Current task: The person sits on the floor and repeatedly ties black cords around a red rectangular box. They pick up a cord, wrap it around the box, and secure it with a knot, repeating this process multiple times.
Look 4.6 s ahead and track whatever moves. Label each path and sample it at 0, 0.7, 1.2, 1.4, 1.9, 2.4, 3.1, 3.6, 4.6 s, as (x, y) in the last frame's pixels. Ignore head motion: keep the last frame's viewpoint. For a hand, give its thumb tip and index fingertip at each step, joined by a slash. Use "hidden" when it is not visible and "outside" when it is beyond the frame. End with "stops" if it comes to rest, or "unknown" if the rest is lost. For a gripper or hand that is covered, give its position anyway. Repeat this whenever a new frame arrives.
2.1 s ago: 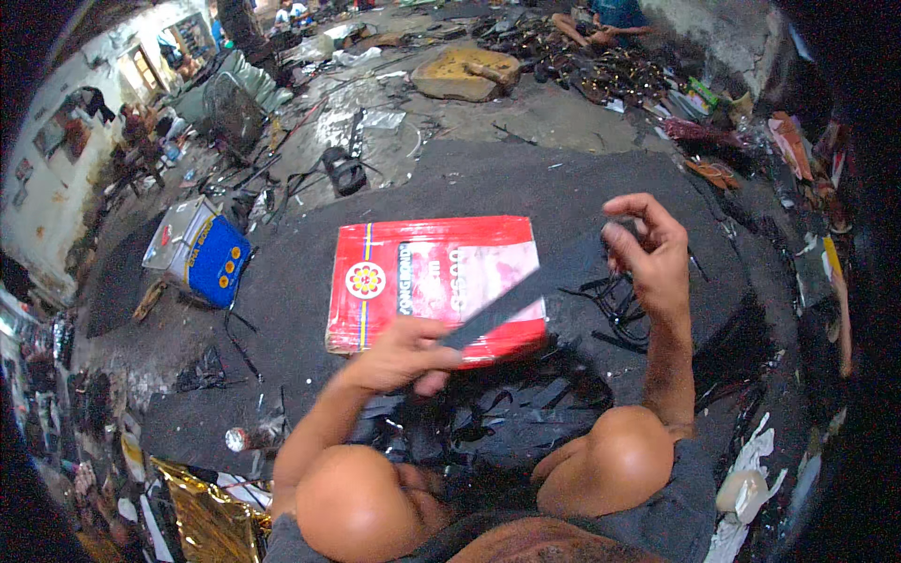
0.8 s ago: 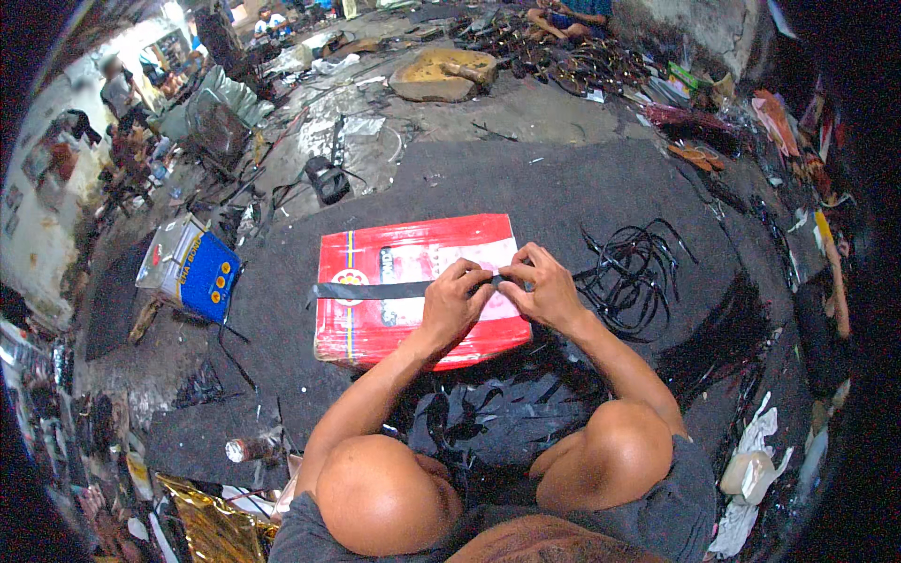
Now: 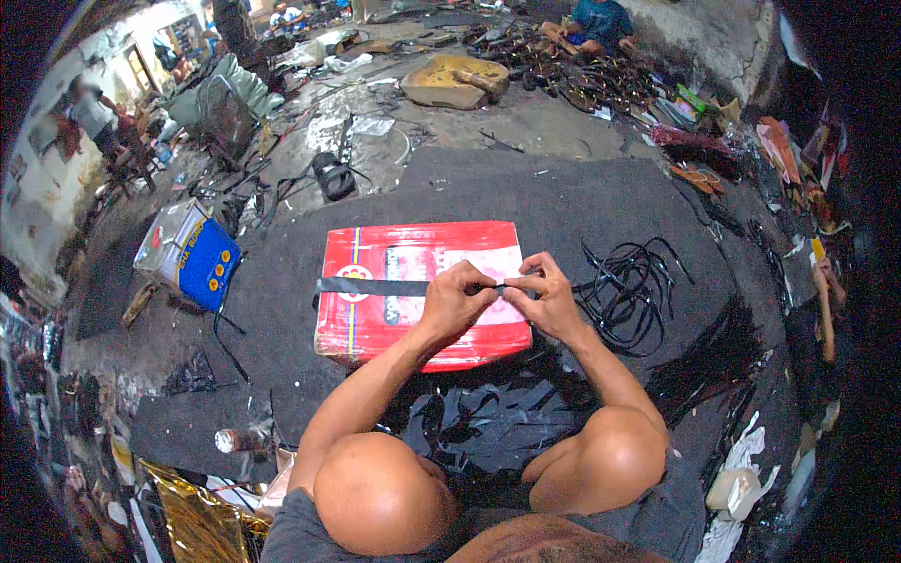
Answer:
black strip: (411, 289) (411, 288) (419, 290) (425, 290) (434, 290) (532, 287) (529, 291) (539, 295) hidden
left hand: (493, 292)/(491, 286) (495, 281)/(490, 280) (513, 284)/(509, 284) (515, 282)/(512, 282) (516, 284)/(514, 283) (519, 285)/(517, 285) (517, 286)/(516, 285) (518, 296)/(526, 287) (509, 421)/(518, 395)
right hand: (509, 295)/(512, 283) (509, 274)/(521, 270) (528, 272)/(529, 286) (534, 254)/(532, 270) (533, 278)/(539, 280) (574, 308)/(579, 306) (533, 271)/(534, 281) (539, 287)/(541, 297) (649, 255)/(655, 256)

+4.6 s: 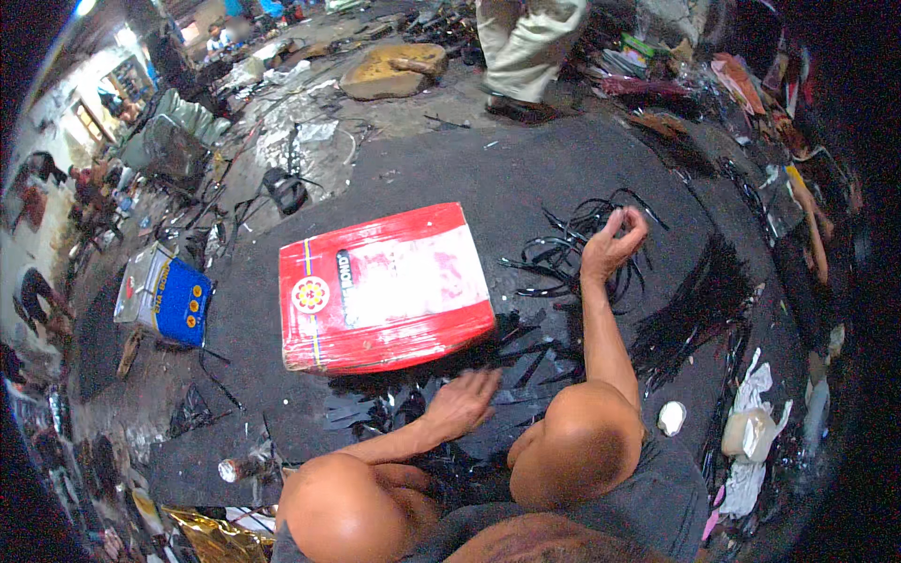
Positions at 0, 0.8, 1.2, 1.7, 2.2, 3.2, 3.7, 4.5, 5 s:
black strip: hidden (443, 352) (402, 320) (401, 277) (434, 368) (368, 291) (369, 294) (370, 296) (372, 305)
left hand: (498, 407)/(503, 378) (450, 367)/(428, 350) (348, 368)/(342, 372) (311, 372)/(319, 381) (439, 392)/(439, 340) (451, 272)/(446, 258) (454, 277)/(449, 272) (453, 283)/(447, 278) (450, 295)/(446, 285)
right hand: (614, 212)/(621, 212) (455, 384)/(447, 343) (481, 242)/(495, 265) (547, 149)/(529, 164) (451, 361)/(457, 353) (460, 268)/(462, 250) (463, 274)/(465, 266) (470, 285)/(468, 272) (472, 294)/(460, 272)

